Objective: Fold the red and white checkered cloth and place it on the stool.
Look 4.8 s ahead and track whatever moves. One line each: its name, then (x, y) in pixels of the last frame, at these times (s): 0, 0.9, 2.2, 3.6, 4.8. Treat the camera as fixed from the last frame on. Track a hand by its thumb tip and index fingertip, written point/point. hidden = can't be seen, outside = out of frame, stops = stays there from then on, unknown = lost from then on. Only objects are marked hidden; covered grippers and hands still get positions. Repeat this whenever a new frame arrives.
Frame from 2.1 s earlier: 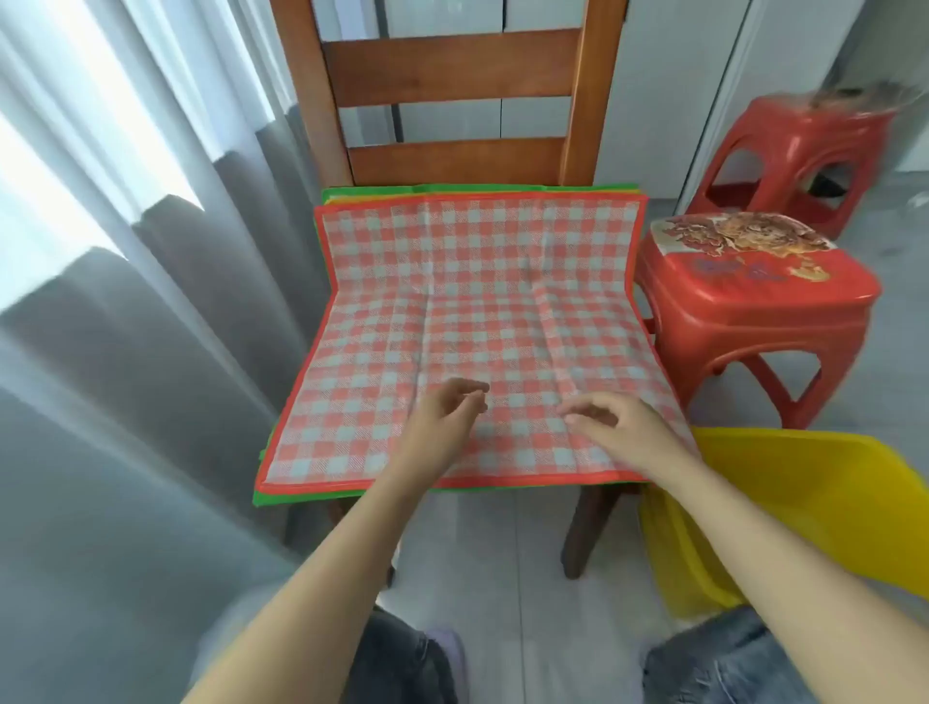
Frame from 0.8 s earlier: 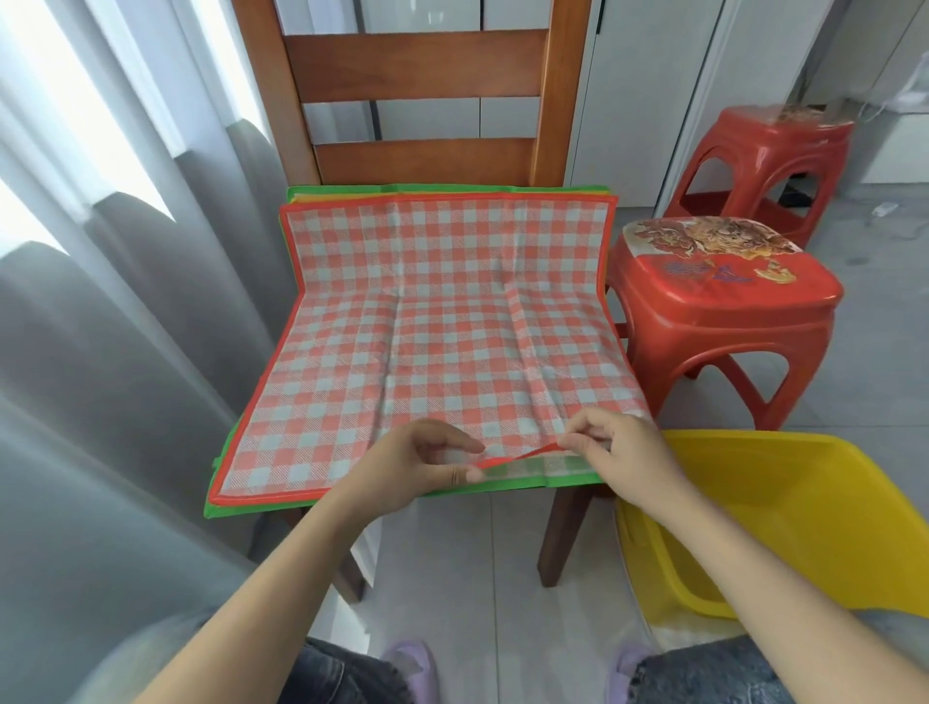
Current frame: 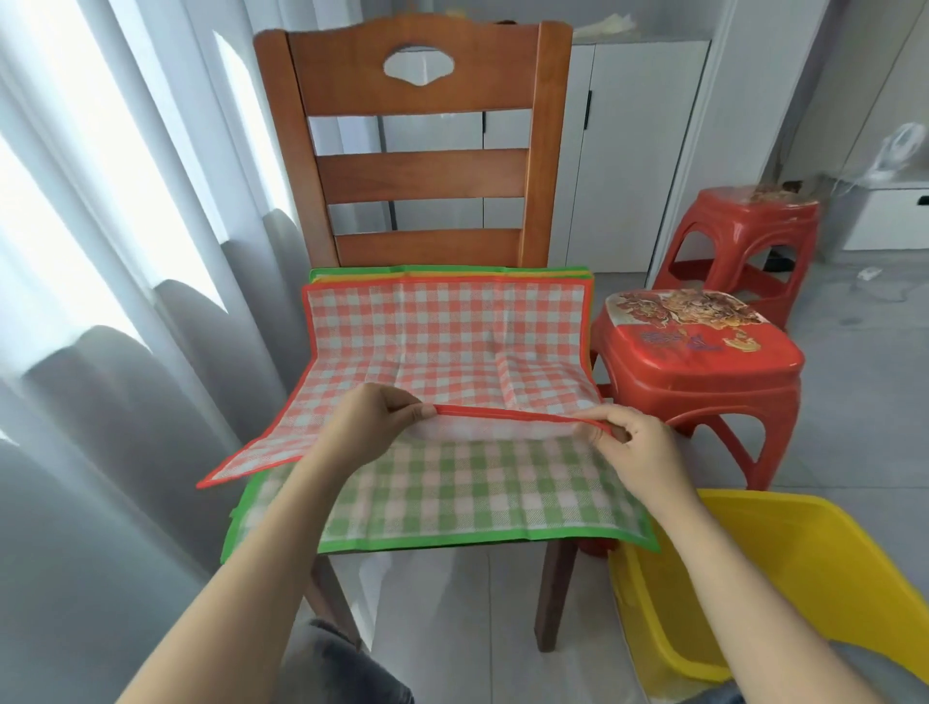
red and white checkered cloth: (450, 370) (445, 362) (434, 360) (425, 364) (434, 365)
left hand: (432, 404)/(429, 414) (427, 322)/(415, 334) (439, 363)/(437, 368) (488, 393)/(478, 376) (473, 395)/(460, 376)
right hand: (569, 425)/(568, 414) (609, 319)/(602, 329) (559, 385)/(561, 385) (584, 359)/(582, 363) (597, 405)/(601, 418)

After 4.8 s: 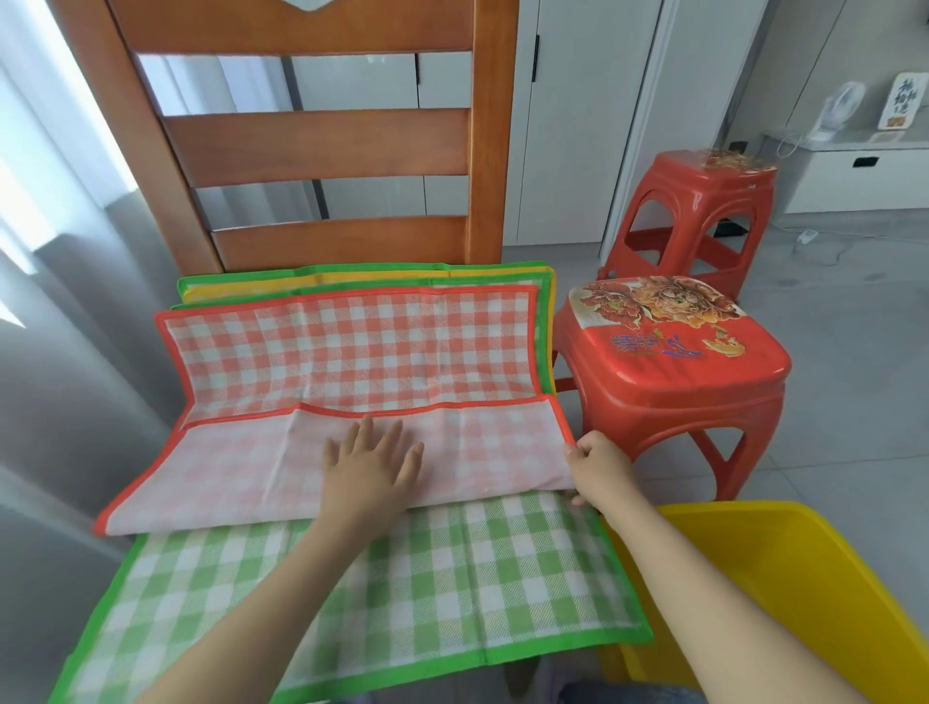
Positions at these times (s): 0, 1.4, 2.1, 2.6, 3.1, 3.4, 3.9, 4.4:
red and white checkered cloth: (363, 406) (361, 408) (367, 410) (367, 407) (366, 405) (374, 404) (370, 416) (368, 451)
left hand: (416, 445)/(400, 414) (410, 468)/(375, 426) (353, 475)/(333, 431) (317, 437)/(300, 434) (332, 301)/(325, 281) (327, 290)/(327, 283) (332, 330)/(325, 334) (332, 501)/(336, 497)
right hand: (570, 440)/(576, 459) (564, 433)/(576, 451) (435, 465)/(434, 427) (385, 452)/(393, 417) (389, 437)/(393, 426) (393, 433)/(394, 424) (396, 437)/(392, 425) (392, 478)/(394, 467)

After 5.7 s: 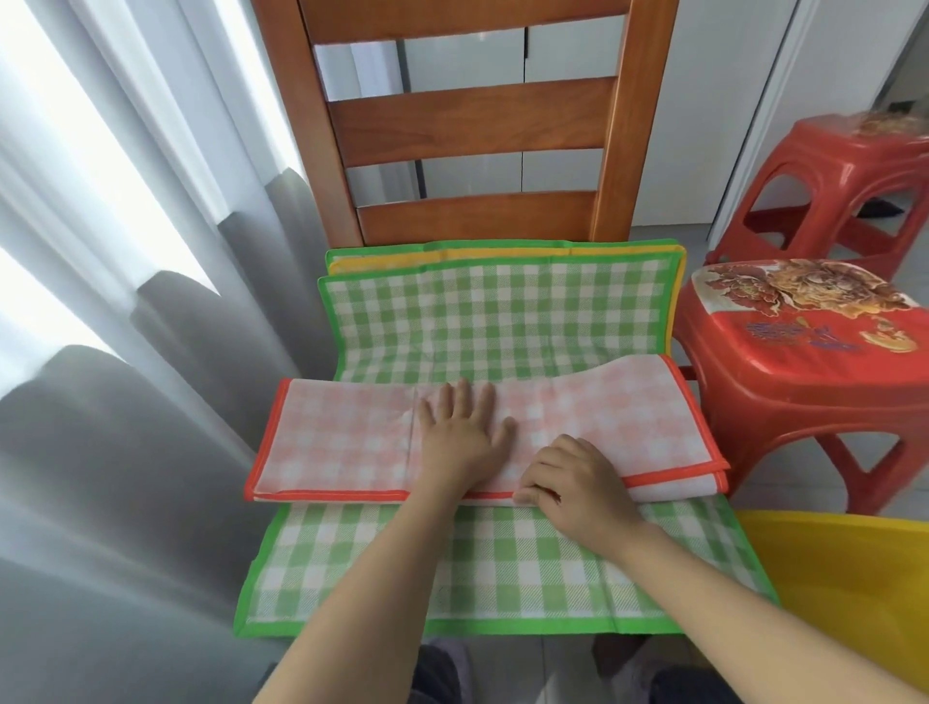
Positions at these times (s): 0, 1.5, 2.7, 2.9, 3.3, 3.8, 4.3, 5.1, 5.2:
red and white checkered cloth: (493, 435) (467, 440) (460, 443) (458, 443) (466, 444) (505, 446) (504, 449) (537, 446) (537, 447)
left hand: (508, 416)/(487, 380) (533, 415)/(516, 376) (568, 423)/(543, 380) (568, 424)/(542, 381) (559, 412)/(534, 374) (563, 430)/(534, 385) (560, 426)/(533, 383) (424, 425)/(407, 393) (406, 423)/(395, 398)
right hand: (508, 488)/(527, 493) (668, 396)/(678, 385) (680, 442)/(720, 457) (679, 443)/(710, 462) (687, 417)/(685, 432) (732, 416)/(762, 443) (668, 400)/(674, 374) (503, 437)/(514, 405) (475, 449)/(485, 406)

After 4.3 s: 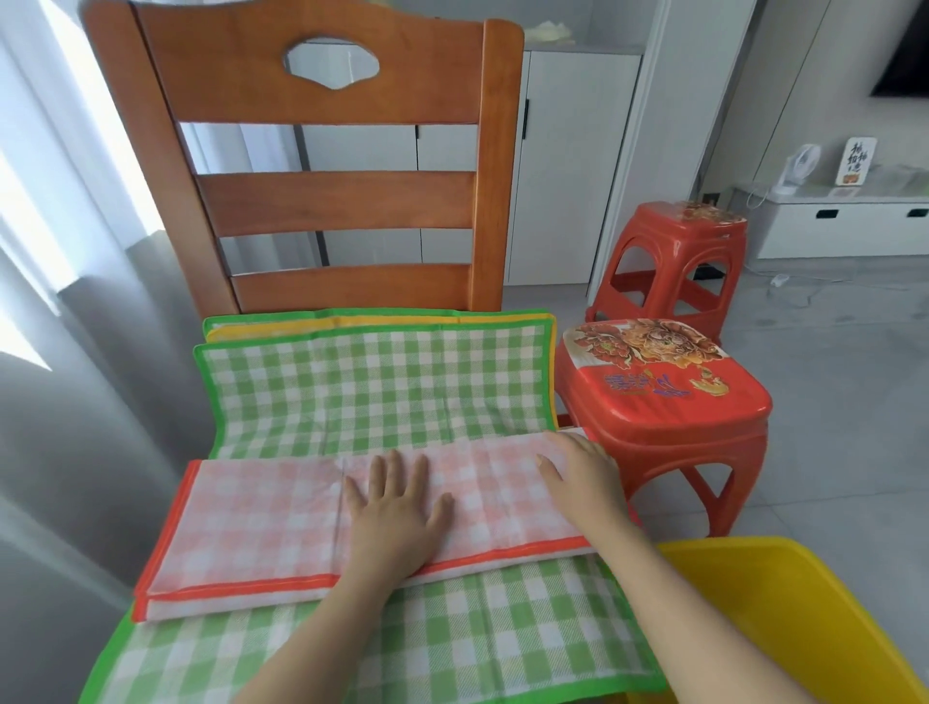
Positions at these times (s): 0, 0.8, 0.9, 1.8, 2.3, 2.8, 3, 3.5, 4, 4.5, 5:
red and white checkered cloth: (392, 518) (426, 511) (425, 512) (430, 509) (473, 514) (488, 503) (485, 501) (482, 500) (424, 502) stops
left hand: (446, 488)/(421, 446) (305, 502)/(289, 467) (284, 502)/(274, 474) (218, 452)/(209, 416) (385, 406)/(337, 369) (476, 472)/(436, 429) (439, 452)/(438, 435) (439, 443)/(428, 439) (357, 492)/(343, 514) (391, 506)/(381, 469) (398, 516)/(381, 465)
right hand: (541, 453)/(546, 427) (390, 506)/(402, 470) (359, 523)/(372, 475) (319, 575)/(347, 489) (449, 462)/(442, 454) (461, 515)/(487, 550) (474, 536)/(500, 543) (469, 532)/(498, 540) (470, 466)/(477, 466) (467, 475)/(471, 482) (436, 516)/(436, 472)

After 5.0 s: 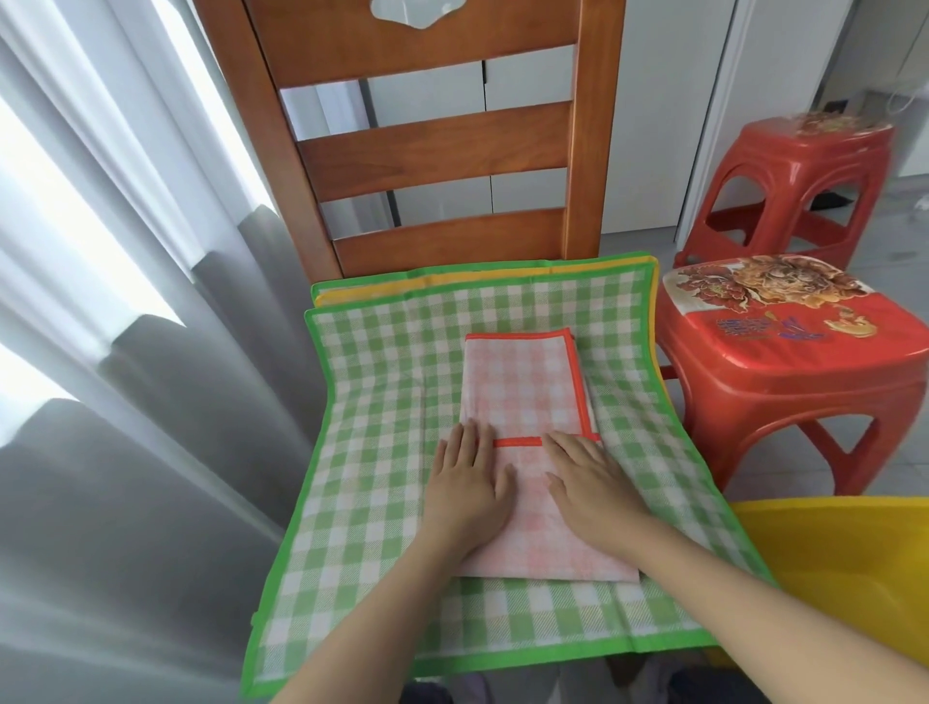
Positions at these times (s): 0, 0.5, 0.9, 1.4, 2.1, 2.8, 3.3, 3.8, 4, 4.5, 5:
red and white checkered cloth: (528, 453) (535, 453) (534, 451) (530, 439) (541, 497) (546, 497) (547, 503) (545, 499) (583, 454) (745, 332) (762, 318)
left hand: (510, 463)/(485, 417) (490, 432)/(487, 439) (469, 412)/(465, 417) (455, 392)/(463, 405) (480, 425)/(477, 432) (528, 476)/(503, 426) (523, 489)/(503, 438) (487, 505)/(471, 452) (530, 471)/(496, 415) (714, 369)/(677, 298) (751, 342)/(704, 311)
right hand: (545, 464)/(540, 423) (573, 441)/(579, 409) (585, 412)/(584, 414) (585, 392)/(584, 392) (573, 422)/(572, 416) (568, 462)/(556, 424) (567, 482)/(585, 422) (591, 492)/(623, 492) (640, 454)/(661, 424) (765, 362)/(810, 300) (786, 333)/(801, 311)

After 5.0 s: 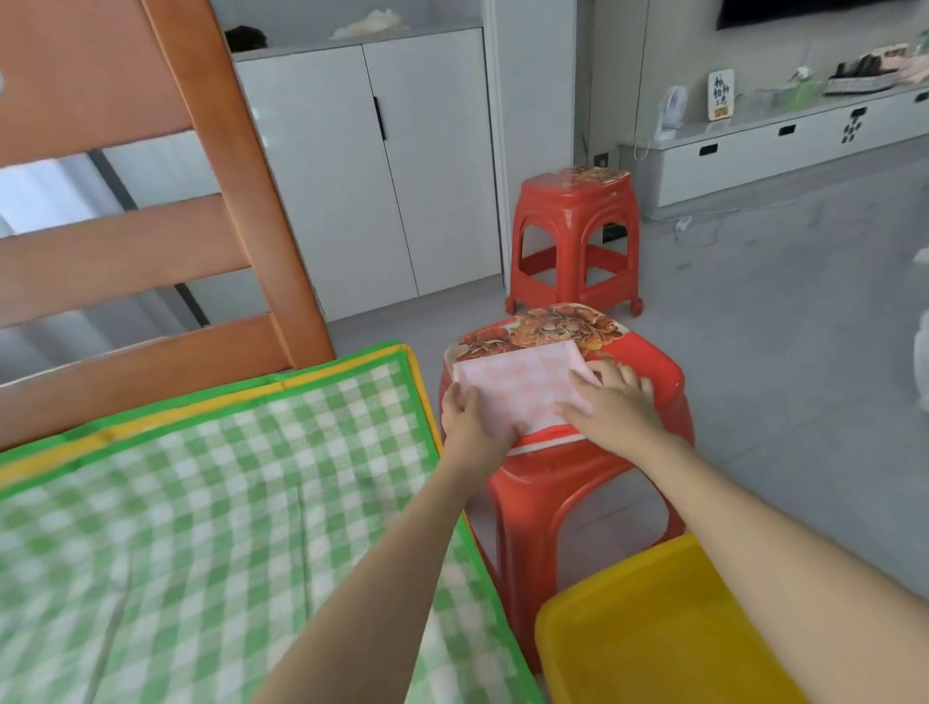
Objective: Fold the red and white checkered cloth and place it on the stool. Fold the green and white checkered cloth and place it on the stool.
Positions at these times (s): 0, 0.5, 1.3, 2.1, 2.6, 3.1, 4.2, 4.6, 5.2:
green and white checkered cloth: (232, 559) (232, 559) (232, 559) (232, 559) (223, 603) (214, 590) (206, 567) (259, 583) (269, 566)
left hand: (523, 418)/(478, 388) (518, 408)/(481, 386) outside outside outside outside outside (109, 685)/(113, 703) (251, 592)/(261, 590)
right hand: (554, 399)/(568, 368) (557, 400)/(557, 370) outside outside outside outside (397, 700)/(382, 676) (434, 560)/(435, 554) (441, 558)/(462, 569)

